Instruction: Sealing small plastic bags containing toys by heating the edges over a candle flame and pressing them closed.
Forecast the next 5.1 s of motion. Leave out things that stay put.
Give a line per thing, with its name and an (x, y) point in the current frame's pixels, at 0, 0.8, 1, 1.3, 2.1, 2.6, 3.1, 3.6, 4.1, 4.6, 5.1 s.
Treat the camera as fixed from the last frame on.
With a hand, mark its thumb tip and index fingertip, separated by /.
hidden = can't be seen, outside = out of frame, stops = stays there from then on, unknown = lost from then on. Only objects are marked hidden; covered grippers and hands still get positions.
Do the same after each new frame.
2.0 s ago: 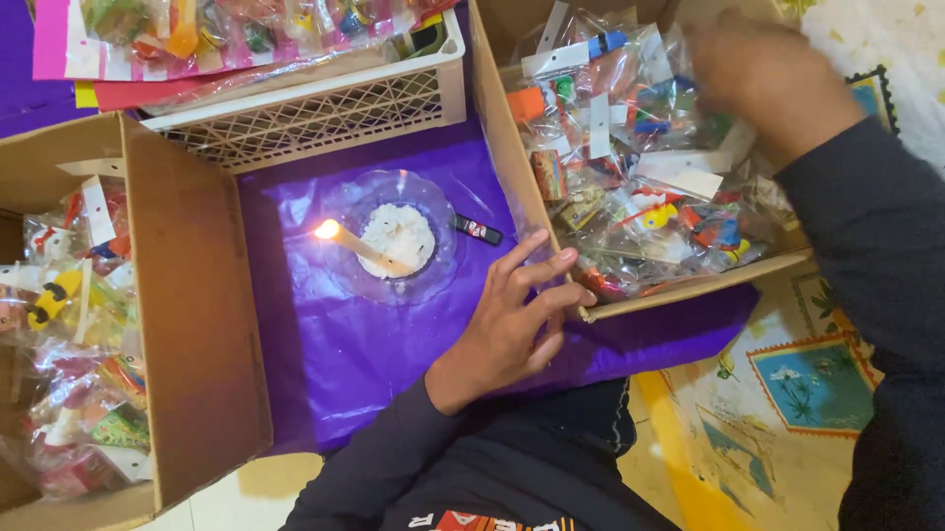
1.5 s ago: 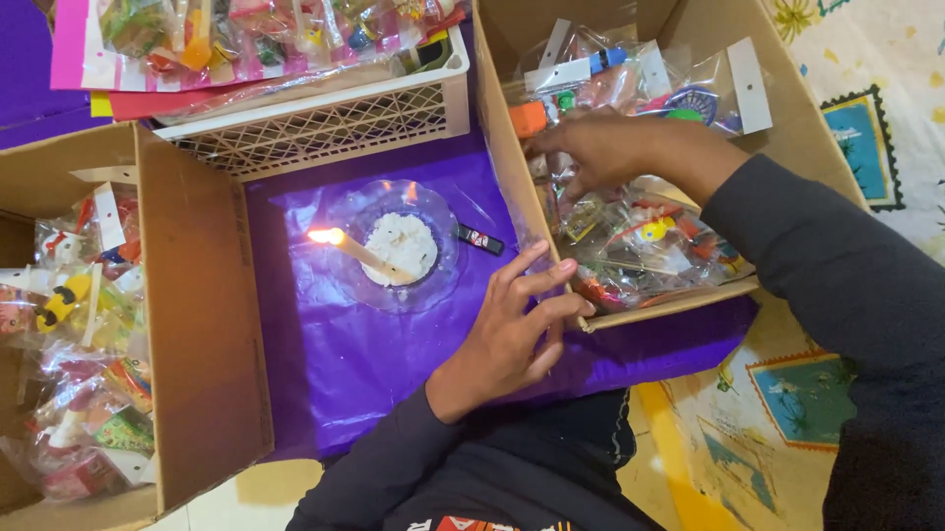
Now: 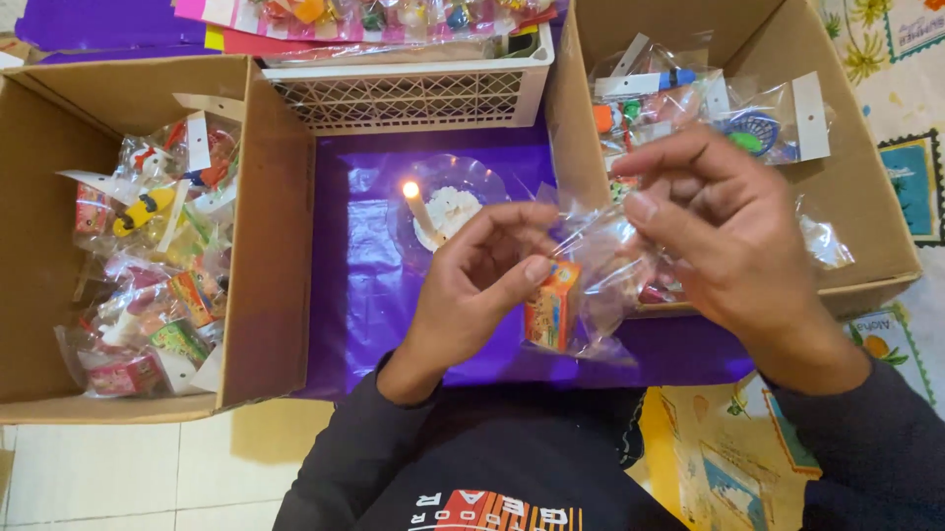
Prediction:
clear bag with small orange toy box: hidden (375, 361) (413, 365) (431, 364) (430, 358) (427, 356) (433, 356) (439, 355) (440, 351) (440, 361) (444, 362)
left hand: (544, 265)/(550, 219) (405, 288)/(460, 281) (459, 302)/(459, 287) (455, 319)/(451, 305) (456, 318)/(457, 310) (445, 318)/(451, 312) (427, 315)/(434, 307) (467, 328)/(472, 307) (465, 331)/(470, 300) (461, 333)/(467, 306) (452, 332)/(463, 305)
right hand: (625, 201)/(621, 172) (497, 287)/(491, 277) (487, 277)/(484, 274) (481, 300)/(482, 290) (484, 311)/(462, 306) (493, 312)/(466, 305) (511, 307)/(486, 298) (504, 310)/(484, 303) (518, 311)/(494, 297) (476, 312)/(473, 304) (496, 309)/(491, 301)

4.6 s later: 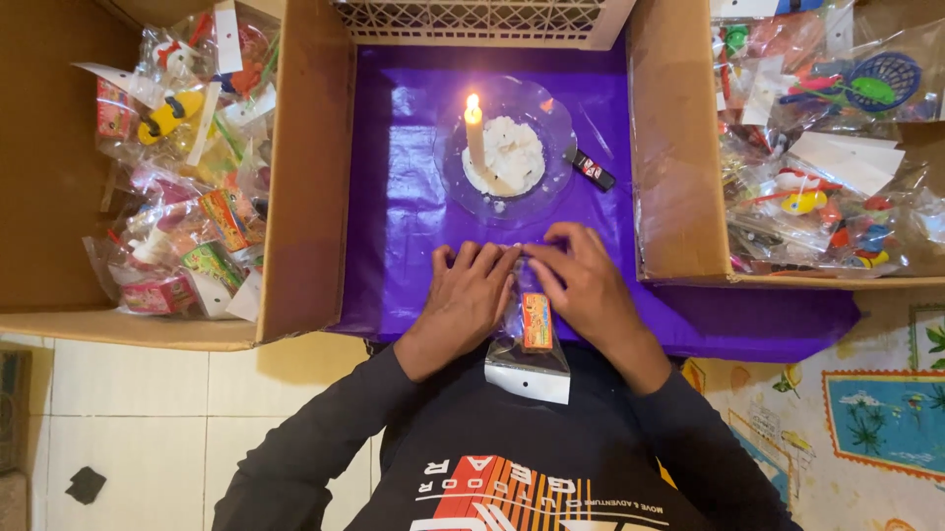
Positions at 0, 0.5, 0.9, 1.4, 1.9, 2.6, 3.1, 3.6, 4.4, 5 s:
left hand: (511, 283)/(519, 254) (502, 281)/(516, 252) (491, 279)/(506, 254) (495, 274)/(507, 253) (507, 256)/(503, 249) (505, 260)/(498, 254) (495, 257)/(497, 261) (499, 261)/(496, 264) (493, 274)/(503, 265) (493, 277)/(500, 269)
right hand: (531, 261)/(528, 253) (553, 260)/(547, 251) (560, 256)/(552, 249) (560, 255)/(554, 249) (544, 250)/(548, 240) (547, 256)/(545, 247) (553, 256)/(545, 251) (551, 262)/(542, 262) (562, 269)/(546, 261) (557, 259)/(521, 255)

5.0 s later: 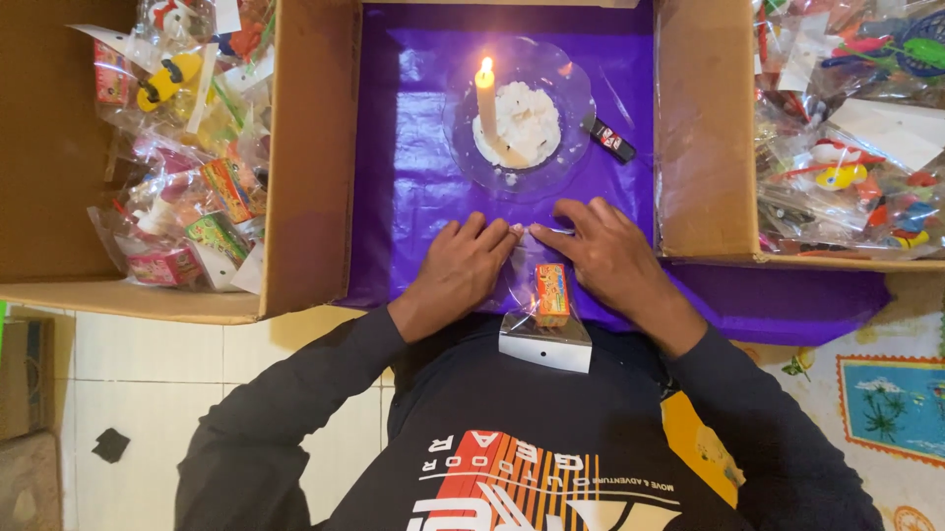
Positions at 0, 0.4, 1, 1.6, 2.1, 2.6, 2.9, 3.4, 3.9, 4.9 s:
left hand: (506, 253)/(513, 245) (500, 257)/(533, 233) (483, 264)/(511, 241) (486, 263)/(508, 243) (499, 259)/(509, 247) (520, 237)/(512, 231) (517, 240)/(511, 234) (512, 243)/(509, 236) (509, 239)/(504, 242) (507, 245)/(506, 249)
right hand: (573, 235)/(535, 230) (599, 245)/(564, 242) (595, 256)/(564, 241) (581, 246)/(541, 234) (581, 263)/(559, 242) (550, 238)/(553, 232) (555, 240)/(555, 231) (559, 245)/(552, 239) (562, 242)/(553, 237) (564, 250)/(554, 251)

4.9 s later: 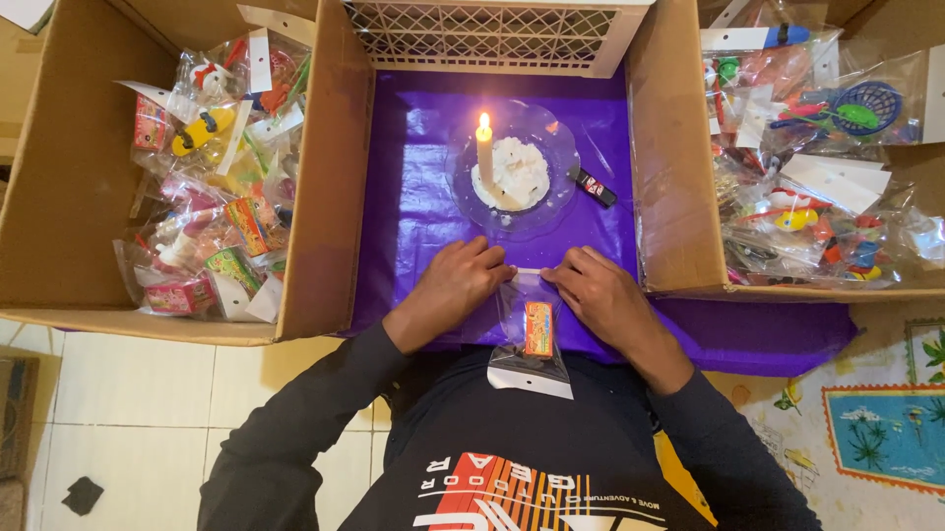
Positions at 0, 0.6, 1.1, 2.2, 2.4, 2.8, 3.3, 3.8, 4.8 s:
left hand: (504, 276)/(502, 280) (505, 280)/(505, 279) (502, 281)/(503, 279) (498, 288)/(514, 277) (495, 291)/(512, 278) (499, 297)/(515, 281) (496, 298)/(514, 278) (495, 299)/(512, 281) (487, 302)/(510, 280)
right hand: (556, 280)/(547, 281) (554, 282)/(544, 280) (555, 282)/(529, 276) (584, 290)/(547, 280) (594, 292)/(556, 284) (568, 280)/(529, 269) (575, 284)/(535, 273) (592, 302)/(552, 281) (593, 306)/(568, 289)

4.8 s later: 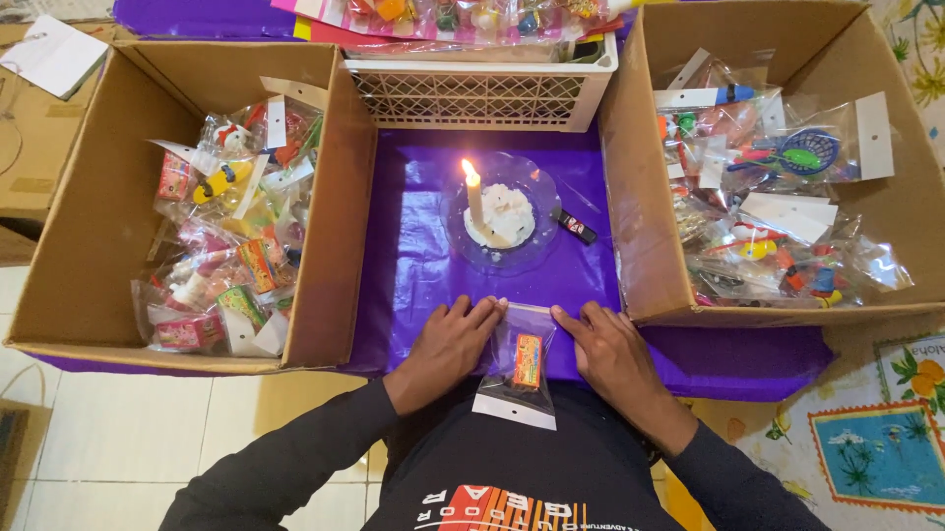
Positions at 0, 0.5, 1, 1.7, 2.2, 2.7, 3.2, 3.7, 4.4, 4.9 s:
clear bag with small orange toy box: (523, 363) (523, 362) (515, 358) (505, 305) (509, 304) (499, 298) (477, 287) (456, 259) (461, 249) (455, 240)
left hand: (479, 333)/(501, 311) (483, 329)/(502, 312) (496, 315)/(500, 295) (493, 286)/(490, 290) (488, 276)/(486, 276) (486, 275)/(484, 258) (452, 256)/(450, 249) (420, 226)/(423, 227) (426, 210)/(427, 215) (410, 209)/(413, 223)
right hand: (579, 335)/(555, 320) (540, 309)/(539, 304) (529, 318)/(531, 308) (513, 301)/(518, 286) (507, 282)/(513, 282) (508, 267)/(509, 269) (492, 250)/(493, 252) (469, 215)/(475, 222) (485, 208)/(489, 215) (481, 198)/(488, 207)

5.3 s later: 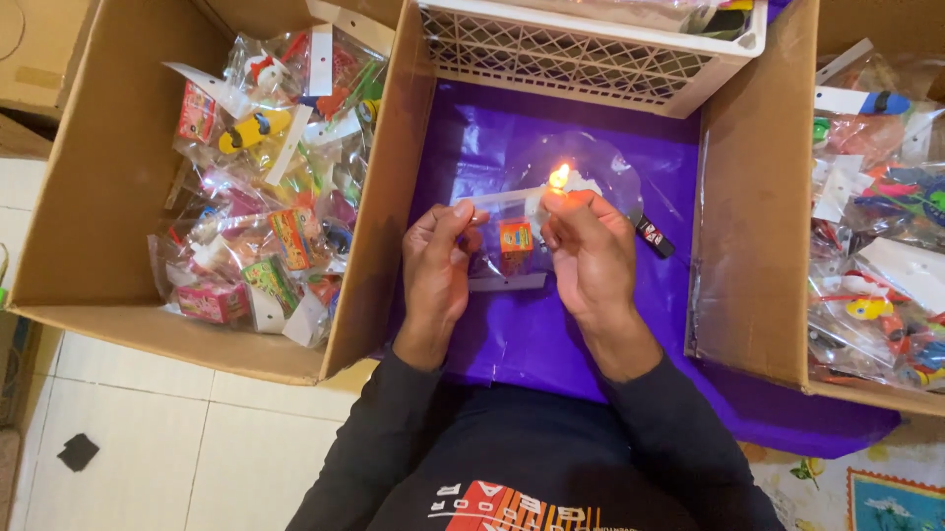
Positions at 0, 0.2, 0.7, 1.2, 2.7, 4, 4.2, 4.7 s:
clear bag with small orange toy box: (512, 240) (512, 236) (524, 237) (554, 232) (569, 242) (532, 241) (548, 241) (589, 247)
left hand: (467, 204)/(469, 221) (467, 202)/(469, 218) (480, 200)/(484, 213) (510, 192)/(516, 205) (538, 188)/(543, 200) (485, 194)/(492, 204) (504, 191)/(511, 202) (558, 191)/(561, 205)
right hand: (548, 197)/(561, 218) (546, 194)/(562, 219) (559, 190)/(572, 211) (592, 185)/(599, 199) (623, 194)/(623, 207) (572, 190)/(586, 211) (593, 191)/(602, 209) (642, 197)/(647, 217)

